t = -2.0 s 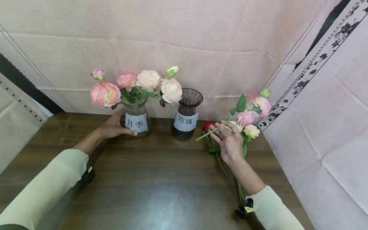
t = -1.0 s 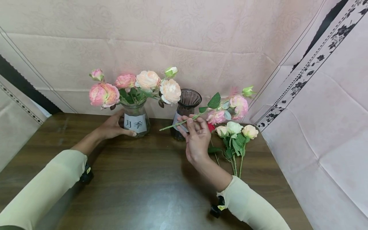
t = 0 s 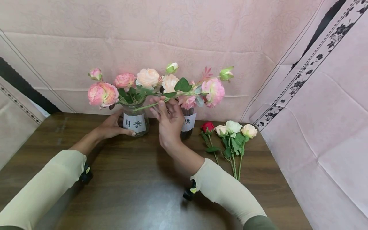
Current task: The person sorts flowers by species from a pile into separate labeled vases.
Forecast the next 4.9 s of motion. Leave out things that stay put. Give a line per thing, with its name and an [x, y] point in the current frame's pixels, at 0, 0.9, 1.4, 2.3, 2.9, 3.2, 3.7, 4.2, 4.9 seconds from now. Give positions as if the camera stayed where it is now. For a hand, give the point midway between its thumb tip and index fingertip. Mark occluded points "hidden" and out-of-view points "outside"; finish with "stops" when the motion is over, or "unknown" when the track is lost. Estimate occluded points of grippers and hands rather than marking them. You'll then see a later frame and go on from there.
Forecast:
pink Chinese rose spray: [186, 96] [172, 81] [173, 94] [162, 89] [152, 93] stops
right hand: [158, 99] [149, 91] [147, 100] [143, 100] [140, 109] [139, 117] [147, 137] [164, 141] [191, 140]

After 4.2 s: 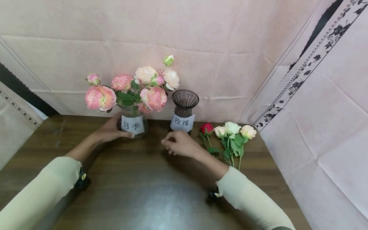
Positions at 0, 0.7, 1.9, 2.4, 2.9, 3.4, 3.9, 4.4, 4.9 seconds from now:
red rose: [208, 137] [208, 137] [208, 137] [208, 137] [207, 139] [200, 138] [204, 133] [216, 114] [231, 100]
left hand: [131, 123] [124, 122] [153, 140] [170, 130] [179, 123] stops
right hand: [162, 143] [190, 142] [214, 147] [213, 154] [208, 158] [206, 155] [204, 148] [208, 130] [216, 112]

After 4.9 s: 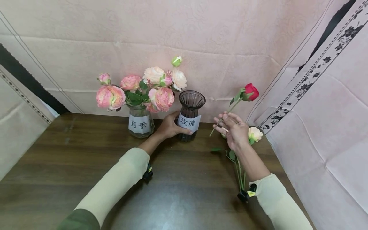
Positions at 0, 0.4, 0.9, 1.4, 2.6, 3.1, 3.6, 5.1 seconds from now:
red rose: [238, 101] [246, 86] [251, 74] [231, 81] [191, 99] stops
right hand: [222, 113] [227, 99] [228, 83] [212, 91] [203, 108] [210, 117] [221, 123] [244, 148]

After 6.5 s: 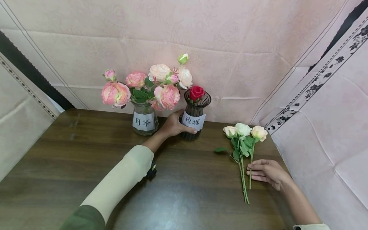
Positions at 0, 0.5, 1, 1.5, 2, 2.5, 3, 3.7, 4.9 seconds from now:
peach rose: [254, 147] [254, 146] [256, 143] [261, 132] [268, 121] [273, 109] [272, 100] [264, 85] [228, 80]
right hand: [247, 166] [247, 161] [248, 158] [248, 146] [248, 134] [247, 119] [245, 105] [236, 89] [204, 96]

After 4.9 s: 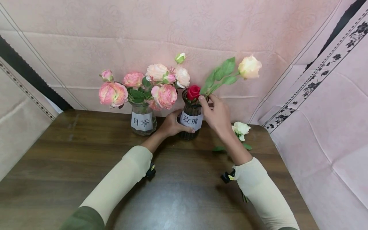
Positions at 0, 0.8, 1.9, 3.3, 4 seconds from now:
peach rose: [225, 79] [215, 90] stops
right hand: [201, 95] [206, 110] [233, 121] [240, 167] [241, 162]

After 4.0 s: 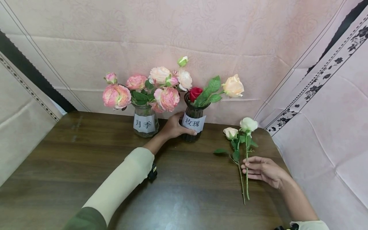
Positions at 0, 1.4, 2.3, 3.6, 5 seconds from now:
white rose: [247, 142] [257, 125] [268, 111] [264, 85] [226, 95]
right hand: [242, 164] [239, 137] [240, 116] [231, 90] [202, 114]

